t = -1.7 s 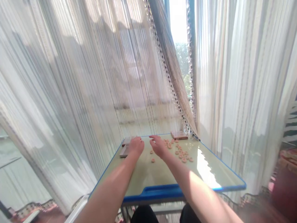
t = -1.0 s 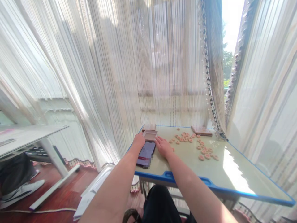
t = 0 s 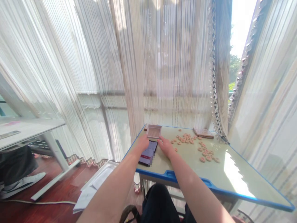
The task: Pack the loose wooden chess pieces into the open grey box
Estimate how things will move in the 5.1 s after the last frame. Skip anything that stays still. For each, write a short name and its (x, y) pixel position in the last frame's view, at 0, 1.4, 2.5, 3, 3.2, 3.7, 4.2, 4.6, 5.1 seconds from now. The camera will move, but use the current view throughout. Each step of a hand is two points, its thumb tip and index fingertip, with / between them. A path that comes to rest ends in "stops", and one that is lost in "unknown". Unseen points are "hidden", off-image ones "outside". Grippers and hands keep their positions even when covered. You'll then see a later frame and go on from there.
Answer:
open grey box: (154, 131) (183, 154) (188, 158) stops
left hand: (147, 137)/(149, 136) (177, 139)/(175, 136) (177, 137)/(178, 138) (176, 139)/(178, 138) (180, 139)/(180, 139) (177, 140)/(178, 139) (171, 136)/(173, 135) (173, 139)/(174, 139) (179, 138)/(181, 137)
right hand: (158, 140)/(158, 137) (197, 151)/(196, 144) (195, 151)/(190, 151) (196, 142)/(193, 144) (196, 143)/(194, 143) (195, 140)/(192, 138) (195, 143)/(192, 143) (192, 147)/(189, 147) (195, 143)/(192, 142)

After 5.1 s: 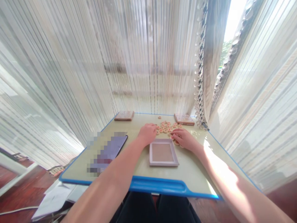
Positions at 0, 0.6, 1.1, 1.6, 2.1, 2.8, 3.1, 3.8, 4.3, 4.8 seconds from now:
round wooden chess piece: hidden hidden hidden hidden hidden hidden hidden hidden (174, 129) (164, 144)
left hand: (155, 130)/(158, 129) (151, 132)/(154, 131) (150, 131)/(155, 129) (157, 130)/(157, 128) (157, 129)/(156, 129) (156, 127)/(155, 129) (163, 141)/(160, 141) (159, 138)/(159, 141) stops
right hand: (173, 135)/(170, 134) (174, 136)/(170, 135) (173, 135)/(169, 135) (172, 135)/(167, 132) (176, 136)/(171, 134) (167, 131)/(166, 131) (169, 136)/(167, 136) (172, 131)/(170, 132) (172, 131)/(172, 131) (163, 144)/(162, 144)

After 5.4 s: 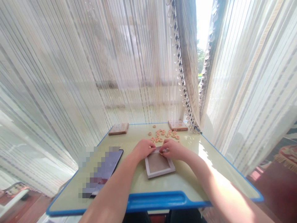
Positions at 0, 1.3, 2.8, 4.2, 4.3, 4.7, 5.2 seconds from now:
left hand: (155, 148)/(156, 150) (154, 150)/(157, 151) (153, 149)/(154, 153) (156, 139)/(153, 136) (155, 139)/(152, 135) (148, 137)/(150, 139) (147, 139)/(149, 139)
right hand: (163, 154)/(160, 153) (163, 156)/(161, 153) (164, 153)/(160, 152) (162, 141)/(166, 148) (162, 142)/(165, 148) (167, 177)/(156, 142) (167, 174)/(157, 143)

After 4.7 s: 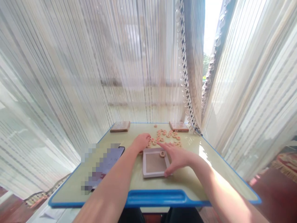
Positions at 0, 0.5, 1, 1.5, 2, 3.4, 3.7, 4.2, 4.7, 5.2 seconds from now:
open grey box: (156, 163) (156, 160) stops
round wooden chess piece: hidden hidden (147, 138) (152, 136) (157, 138) (161, 149) stops
left hand: (150, 136)/(151, 138) (147, 138)/(150, 138) (147, 139)/(147, 138) (152, 137)/(154, 134) (160, 142)/(161, 136) (154, 144)/(158, 144) (154, 144)/(158, 145) (154, 144)/(158, 145) (155, 143)/(158, 141) (155, 144)/(157, 144)
right hand: (167, 176)/(158, 142) (167, 174)/(158, 142) (167, 173)/(158, 144) (165, 170)/(158, 141) (163, 145)/(160, 139) (161, 150)/(161, 149) (164, 148)/(162, 147) (164, 149)/(162, 148) (164, 147)/(162, 146) (164, 159)/(162, 158)

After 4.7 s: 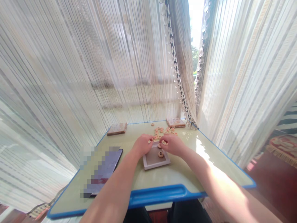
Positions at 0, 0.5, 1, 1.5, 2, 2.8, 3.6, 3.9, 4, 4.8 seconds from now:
left hand: (153, 142)/(156, 140) (153, 142)/(155, 142) (152, 144)/(154, 145) (153, 144)/(154, 148) (153, 144)/(156, 146) (153, 144)/(156, 146) (153, 144)/(156, 146) (154, 144)/(156, 146) (154, 144)/(156, 146) (152, 142)/(156, 143)
right hand: (162, 145)/(160, 144) (163, 157)/(161, 156) (163, 152)/(161, 151) (164, 151)/(161, 150) (164, 150)/(161, 150) (164, 151)/(163, 150) (163, 151)/(161, 150) (164, 152)/(160, 150) (164, 152)/(161, 151) (176, 139)/(175, 139)

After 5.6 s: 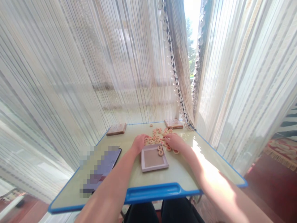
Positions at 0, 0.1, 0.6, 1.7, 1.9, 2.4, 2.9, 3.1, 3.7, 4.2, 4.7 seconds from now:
round wooden chess piece: (151, 126) (151, 126) (151, 126) (151, 126) (151, 126) (150, 128) (150, 131) (150, 135) (162, 145) (160, 146) (159, 142)
left hand: (144, 137)/(149, 138) (142, 135)/(148, 135) (139, 136)/(146, 135) (139, 141)/(141, 141) (140, 140)/(144, 135) (144, 136)/(147, 136) (145, 137)/(147, 138) (145, 136)/(147, 137) (151, 140)/(151, 140) (151, 141)/(151, 135) (158, 143)/(160, 139)
right hand: (166, 138)/(163, 138) (168, 136)/(164, 133) (168, 137)/(164, 135) (168, 135)/(165, 132) (166, 137)/(162, 134) (152, 127)/(151, 124) (150, 131)/(149, 127) (152, 135)/(152, 133) (165, 147)/(161, 144) (163, 148)/(159, 146) (161, 144)/(157, 139)

